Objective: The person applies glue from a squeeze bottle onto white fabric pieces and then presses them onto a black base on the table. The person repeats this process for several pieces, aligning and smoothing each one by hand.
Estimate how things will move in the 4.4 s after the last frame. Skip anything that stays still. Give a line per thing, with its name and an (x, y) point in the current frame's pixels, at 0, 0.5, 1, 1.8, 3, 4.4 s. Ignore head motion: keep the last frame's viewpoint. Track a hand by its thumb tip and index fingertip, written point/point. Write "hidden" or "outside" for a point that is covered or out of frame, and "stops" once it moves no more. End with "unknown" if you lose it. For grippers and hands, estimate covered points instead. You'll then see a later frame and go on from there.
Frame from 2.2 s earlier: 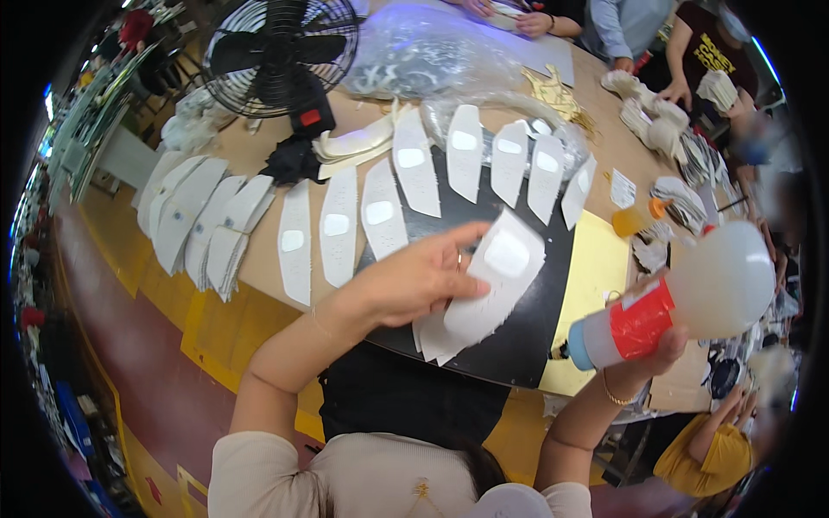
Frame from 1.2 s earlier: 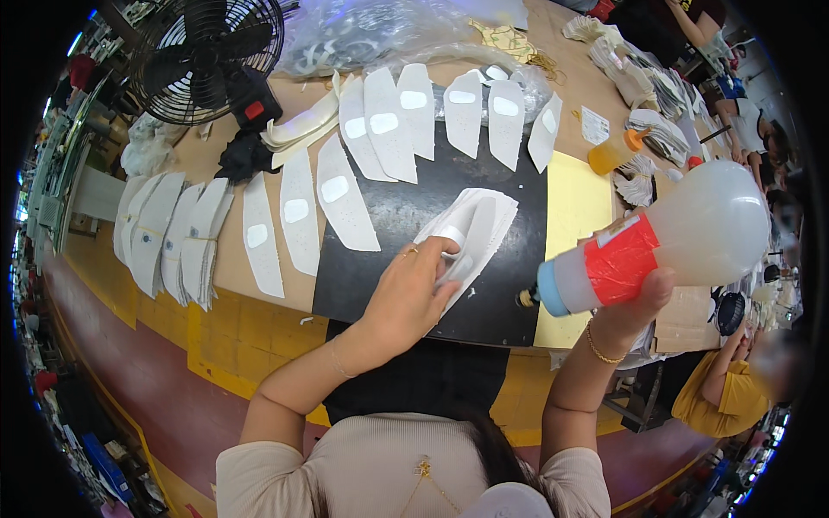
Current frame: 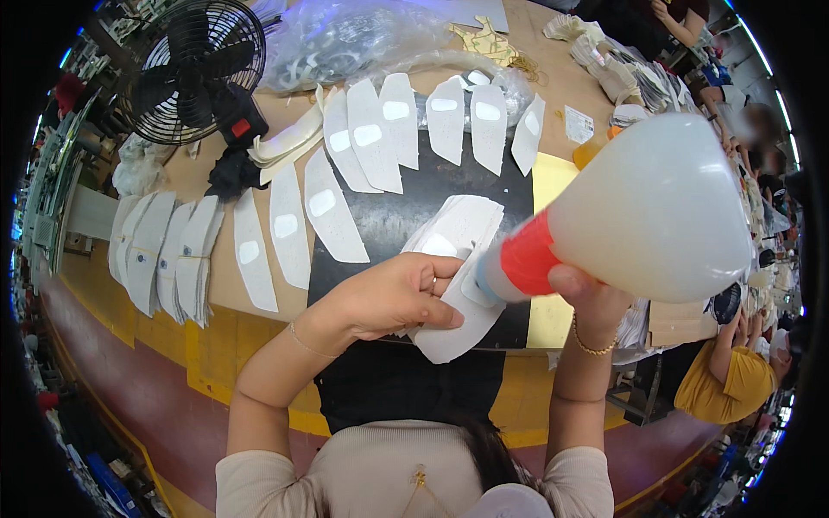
squeeze glue bottle with red tape and blue cap: (615, 227) (606, 227) (648, 234) (679, 267) (655, 226) (621, 201)
white fabric piece with patch: (464, 300) (457, 301) (462, 305) (424, 141) stops
white fabric piece with patch: (447, 240) (447, 240) (447, 240) (447, 240) (477, 289) (468, 300)
left hand: (463, 325)/(491, 291) (458, 314)/(485, 278) (452, 314)/(476, 266) (426, 230)/(408, 182) (481, 297)/(490, 266) (474, 293)/(494, 268)
right hand: (521, 289)/(554, 218) (499, 306)/(540, 212) (613, 272)/(645, 194) (698, 296)/(678, 230) (629, 246)/(639, 201) (520, 257)/(535, 206)

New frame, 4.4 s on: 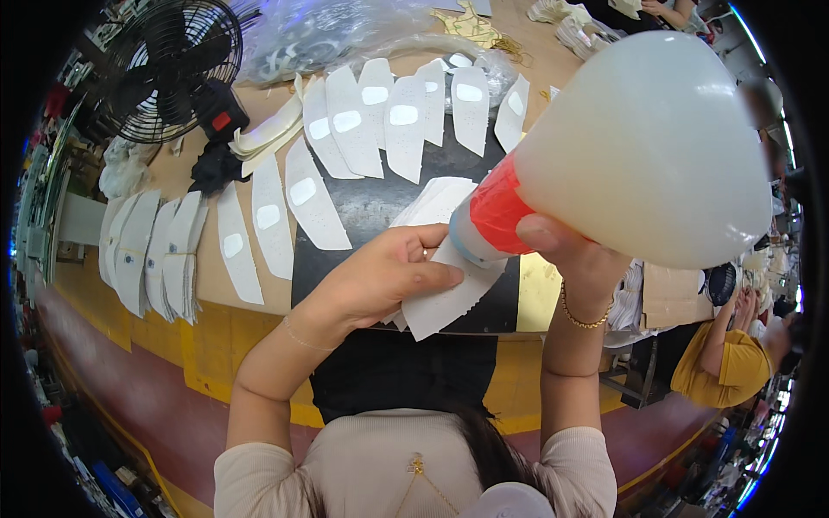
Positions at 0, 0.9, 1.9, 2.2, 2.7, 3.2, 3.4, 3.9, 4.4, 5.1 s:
squeeze glue bottle with red tape and blue cap: (609, 175) (695, 238) (663, 250) (655, 243) (613, 184) (612, 174) (616, 168) (622, 171) (719, 244) (707, 261)
white fabric piece with patch: (451, 282) (470, 244) (446, 112) stops
white fabric piece with patch: (430, 211) (430, 211) (431, 239) (409, 252) (438, 293) (446, 288) (443, 289) (440, 284) (453, 284) (502, 116)
left hand: (458, 276)/(479, 250) (474, 241)/(475, 197) (425, 259)/(416, 219) (423, 252)/(414, 225) (450, 294)/(461, 262) (448, 302)/(471, 261) (448, 301)/(472, 262) (447, 290)/(472, 251) (448, 308)/(476, 246) (449, 212)/(433, 156)
right hand: (503, 236)/(518, 182) (696, 253)/(689, 204) (678, 280)/(661, 214) (656, 272)/(648, 210) (506, 233)/(545, 178) (506, 249)/(528, 189) (497, 249)/(512, 191) (485, 258)/(497, 192) (727, 281)/(714, 203) (716, 298)/(697, 230)

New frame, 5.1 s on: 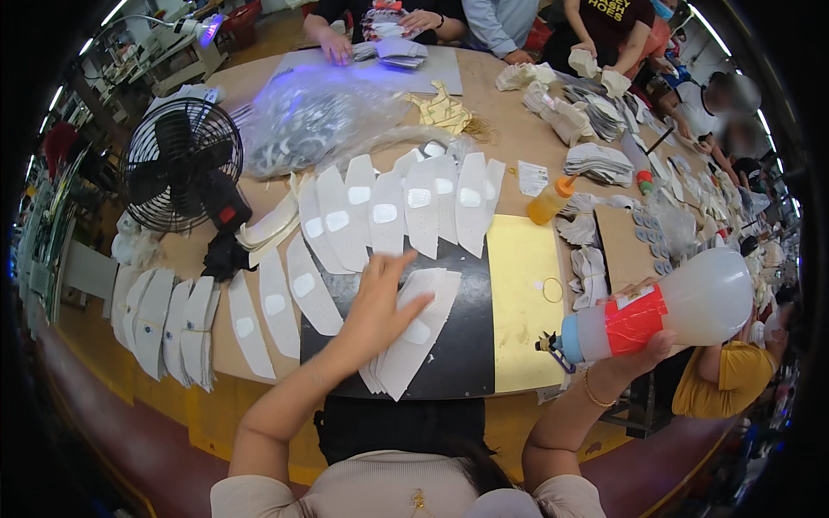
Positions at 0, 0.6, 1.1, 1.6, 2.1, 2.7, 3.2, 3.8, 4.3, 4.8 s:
squeeze glue bottle with red tape and blue cap: (658, 311) (602, 282) (578, 266) (586, 283) (592, 258) (607, 257) (592, 253) (586, 252) (562, 238) (524, 229)
white fabric piece with patch: (418, 329) (418, 329) (412, 321) (405, 323) (405, 323) (405, 323) (405, 323) (388, 323) (415, 320) (414, 324)
left hand: (427, 298)/(410, 251) (419, 345)/(409, 311) (418, 344)/(414, 329) (404, 370)/(400, 332) (418, 387)/(451, 394) (434, 348)/(420, 323) (408, 354)/(386, 317) (392, 331)/(389, 321) (420, 328)/(426, 293) (421, 334)/(429, 299)
right hand: (667, 343)/(649, 283) (604, 311)/(590, 258) (579, 297)/(563, 243) (573, 317)/(569, 253) (601, 283)/(577, 235) (633, 274)/(599, 230) (619, 264)/(584, 228) (604, 266)/(572, 230) (549, 261)/(546, 217) (452, 280)/(476, 235)

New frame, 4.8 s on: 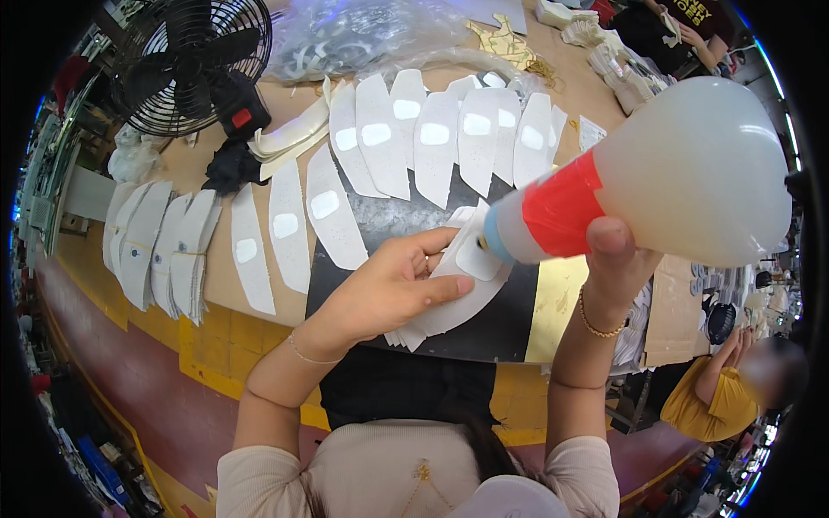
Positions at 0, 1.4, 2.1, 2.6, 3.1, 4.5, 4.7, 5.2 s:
squeeze glue bottle with red tape and blue cap: (641, 188) (668, 194) (726, 339) (697, 291) (662, 234) (647, 196) (661, 200) (687, 216)
white fabric piece with patch: (468, 272) (479, 271) (586, 226) stops
white fabric piece with patch: (467, 260) (467, 260) (467, 260) (467, 260) (471, 287) (483, 308) (483, 285) (498, 286)
left hand: (477, 286)/(485, 245) (480, 283)/(496, 238) (544, 244)/(542, 187) (439, 291)/(428, 258) (469, 272)/(474, 249) (483, 297)/(502, 249) (480, 288)/(496, 235) (491, 298)/(505, 240)
right hand: (543, 227)/(578, 178) (589, 228)/(618, 179) (733, 382)/(740, 304) (716, 330)/(696, 255) (655, 257)/(661, 201) (537, 256)/(563, 203) (561, 249)/(588, 202) (610, 239)/(652, 182)

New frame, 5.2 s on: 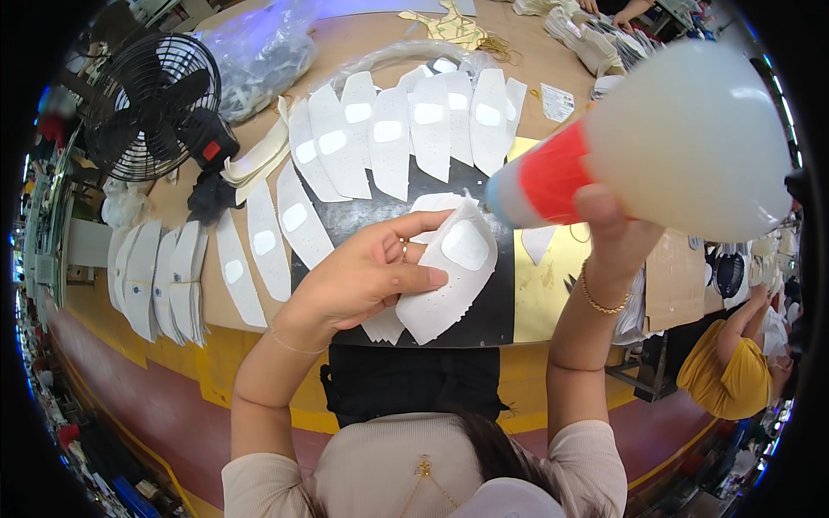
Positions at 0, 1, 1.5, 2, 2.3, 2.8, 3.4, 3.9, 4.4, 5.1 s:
squeeze glue bottle with red tape and blue cap: (641, 155) (694, 266) (671, 242) (602, 222) (606, 224) (604, 229) (617, 200) (582, 166) (581, 161) (647, 206)
white fabric piece with patch: (451, 269) (526, 169) stops
white fabric piece with patch: hidden (420, 258) (429, 260) (414, 259) (420, 259) (412, 268) (432, 284) (439, 291) (442, 285) (435, 271)
left hand: (446, 282)/(460, 222) (412, 271)/(383, 213) (412, 285)/(394, 255) (404, 285)/(381, 252) (413, 282)/(396, 249) (413, 281)/(407, 266) (435, 304)/(441, 257) (444, 306)/(455, 262) (446, 295)/(464, 258) (427, 286)/(445, 239)
right hand: (551, 199)/(593, 128) (704, 295)/(684, 236) (685, 273)/(655, 208) (564, 256)/(600, 192) (581, 256)/(576, 212) (588, 265)/(580, 215) (586, 241)/(590, 181) (484, 223)/(521, 171) (477, 256)/(491, 187) (615, 244)/(613, 172)

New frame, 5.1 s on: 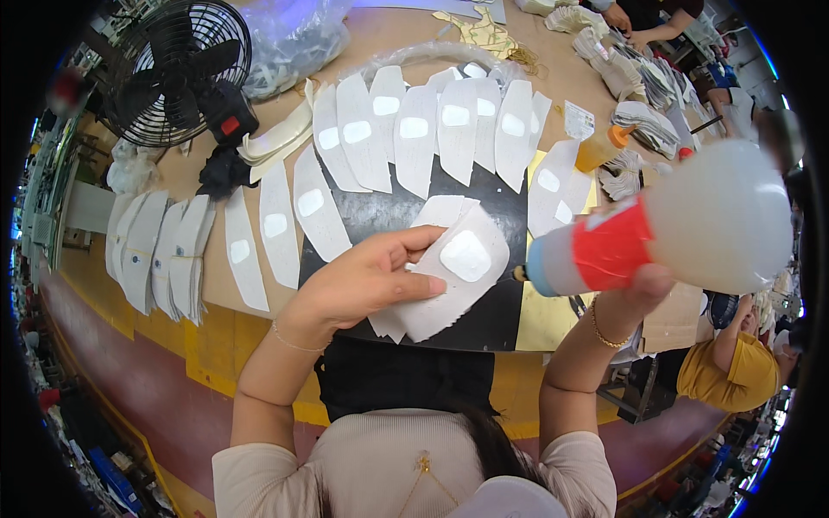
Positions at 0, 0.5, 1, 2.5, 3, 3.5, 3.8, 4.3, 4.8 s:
squeeze glue bottle with red tape and blue cap: (663, 233) (601, 243) (548, 261) (648, 290) (675, 324) (694, 360) (682, 334) (636, 281) (585, 220)
white fabric piece with patch: (455, 272) (441, 263) (439, 261) (491, 110) (576, 262) (588, 270) (583, 275) stops
white fabric piece with patch: hidden hidden hidden (471, 255) (471, 255) (471, 255) (471, 255) (440, 272) (427, 294)
left hand: (447, 285)/(466, 241) (417, 288)/(406, 254) (417, 287)/(406, 256) (490, 83)/(490, 68) (580, 252)/(581, 220) (572, 301)/(564, 273) (432, 290)/(420, 245) (426, 293)/(417, 270) (432, 295)/(443, 264)
right hand: (632, 265)/(635, 198) (572, 262)/(595, 226) (502, 273)/(536, 241) (675, 305)/(649, 268) (695, 345)/(677, 296) (712, 387)/(701, 334) (703, 360)/(690, 305) (650, 302)/(637, 246) (529, 246)/(556, 204)

